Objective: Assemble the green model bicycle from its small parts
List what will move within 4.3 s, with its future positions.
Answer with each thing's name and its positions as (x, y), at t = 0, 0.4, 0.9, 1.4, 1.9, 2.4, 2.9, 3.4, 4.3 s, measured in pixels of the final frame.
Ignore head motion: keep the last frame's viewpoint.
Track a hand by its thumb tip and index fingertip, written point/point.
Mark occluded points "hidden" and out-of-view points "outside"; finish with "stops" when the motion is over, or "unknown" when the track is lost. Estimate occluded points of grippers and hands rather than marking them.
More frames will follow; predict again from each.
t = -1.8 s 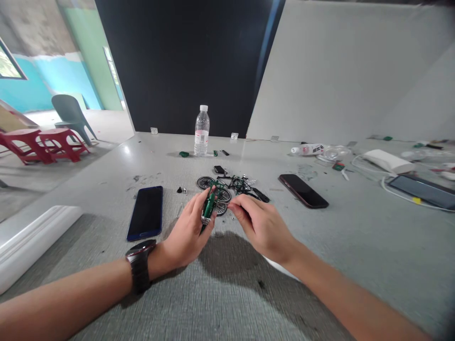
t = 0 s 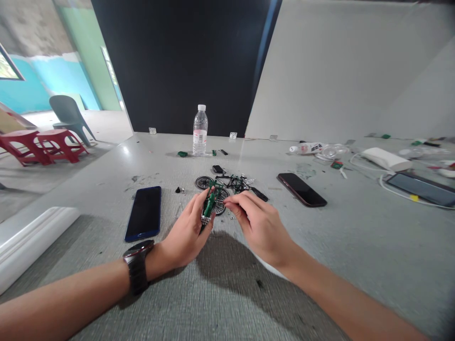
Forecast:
green model bicycle frame with rear wheel: (208, 206) (208, 206) (208, 206) (210, 206) (209, 206) (208, 206) (206, 203) (215, 219) (215, 220)
small black screwdriver: (223, 202) (223, 202) (224, 202) (232, 207) (236, 207) (222, 202) (245, 206) (241, 200) (239, 202)
left hand: (213, 215)/(215, 189) (213, 214)/(215, 188) (213, 214)/(213, 188) (213, 215)/(215, 187) (213, 215)/(214, 188) (213, 215)/(214, 189) (213, 211)/(215, 198) (227, 221)/(231, 217) (225, 218)/(228, 218)
right hand: (229, 206)/(224, 204) (230, 205)/(225, 206) (230, 206)/(225, 204) (228, 205)/(225, 211) (230, 207)/(224, 204) (231, 209)/(222, 202) (234, 205)/(234, 195) (234, 204)/(231, 191) (237, 205)/(228, 201)

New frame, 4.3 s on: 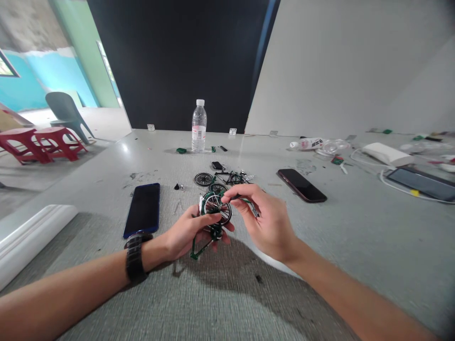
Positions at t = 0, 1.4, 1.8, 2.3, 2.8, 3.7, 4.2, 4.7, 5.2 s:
small black screwdriver: (238, 198) (240, 197) (242, 195) (240, 192) (238, 191) (233, 202) (246, 188) (247, 183) (254, 192)
right hand: (236, 200)/(227, 197) (235, 198)/(230, 198) (235, 198)/(230, 192) (241, 195)/(230, 186) (239, 196)/(231, 179) (230, 210)/(219, 193) (241, 199)/(235, 179) (244, 191)/(241, 178) (243, 196)/(243, 196)

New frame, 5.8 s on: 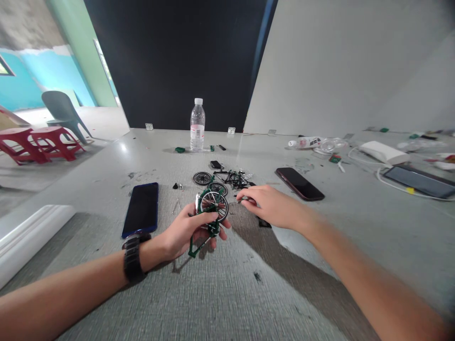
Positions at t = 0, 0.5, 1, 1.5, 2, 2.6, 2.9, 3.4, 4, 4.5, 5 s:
small black screwdriver: (247, 199) (246, 201) hidden hidden hidden (243, 193) (241, 195) (238, 197) (236, 202) (235, 200) (237, 198)
right hand: (244, 200)/(237, 202) (242, 203)/(233, 203) (242, 198)/(233, 202) (239, 200)/(230, 203) (240, 199)/(231, 203) (234, 195)/(229, 194) (232, 201)/(226, 200) (230, 204)/(225, 205) (238, 207)/(219, 205) (233, 207)/(222, 199) (231, 199)/(221, 190)

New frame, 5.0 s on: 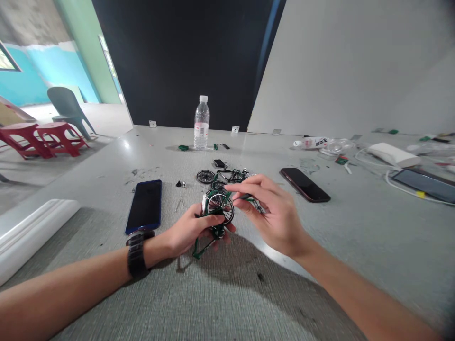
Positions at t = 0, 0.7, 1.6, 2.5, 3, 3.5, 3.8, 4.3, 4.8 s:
green model bicycle frame with rear wheel: (217, 214) (217, 215) (215, 213) (207, 203) stops
small black screwdriver: (242, 197) (244, 196) (246, 203) (242, 202) (234, 201) (241, 203) (233, 203) (240, 203) (245, 203)
left hand: (228, 216)/(230, 217) (227, 218)/(229, 217) (226, 215)/(230, 215) (216, 209)/(218, 205) (215, 214)/(214, 198) (214, 212)/(211, 197) (214, 212)/(211, 197) (212, 210)/(211, 190) (211, 209)/(213, 191)
right hand: (237, 199)/(226, 189) (235, 200)/(237, 195) (242, 203)/(225, 191) (236, 204)/(241, 206) (237, 202)/(240, 205) (236, 205)/(236, 205) (234, 209)/(234, 206) (234, 205)/(237, 209) (234, 205)/(240, 205)

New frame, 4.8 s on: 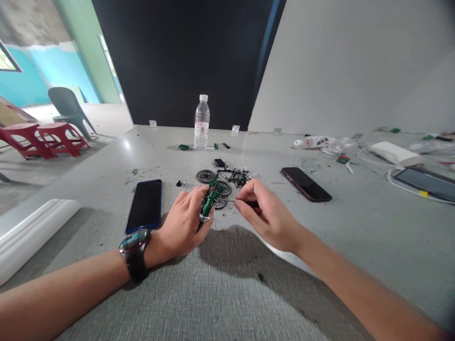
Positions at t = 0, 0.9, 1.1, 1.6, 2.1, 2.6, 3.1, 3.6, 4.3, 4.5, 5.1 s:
green model bicycle frame with rear wheel: (208, 204) (206, 202) (206, 202) (208, 203) (216, 205) (222, 211) (220, 203) (220, 188) (206, 186) stops
small black screwdriver: (245, 203) (237, 202) (231, 202) (246, 206) (242, 198) (252, 194) (253, 193) (255, 191) (250, 187) hidden hidden
left hand: (211, 209)/(214, 191) (211, 207)/(213, 191) (210, 208)/(213, 192) (212, 207)/(214, 191) (208, 216)/(216, 190) (202, 211)/(220, 194) (198, 208)/(209, 178) (223, 207)/(228, 201) (215, 191)/(213, 198) stops
right hand: (235, 204)/(240, 204) (232, 206)/(232, 204) (233, 205)/(233, 206) (232, 201)/(236, 208) (236, 198)/(256, 201) (233, 196)/(250, 201) (232, 195)/(251, 197) (232, 193)/(249, 195) (246, 187)/(240, 189) (245, 198)/(235, 200) (243, 203)/(232, 203)

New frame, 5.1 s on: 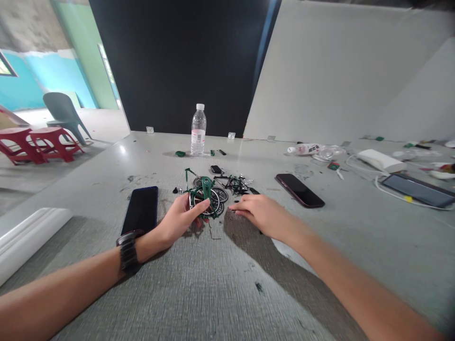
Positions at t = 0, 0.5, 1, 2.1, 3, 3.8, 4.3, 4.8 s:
green model bicycle frame with rear wheel: (203, 194) (204, 195) (204, 195) (206, 196) (206, 196) (211, 200) stops
left hand: (211, 199)/(207, 208) (212, 200)/(207, 209) (212, 200)/(207, 210) (213, 201)/(207, 212) (213, 207)/(203, 212) (219, 217)/(214, 218) (221, 224)/(212, 216) (222, 231)/(217, 207)
right hand: (238, 209)/(228, 210) (237, 209)/(227, 209) (238, 210)/(227, 210) (236, 209)/(228, 212) (234, 205)/(229, 206) (226, 211)/(222, 212) (229, 210)/(224, 211) (227, 213)/(223, 215)

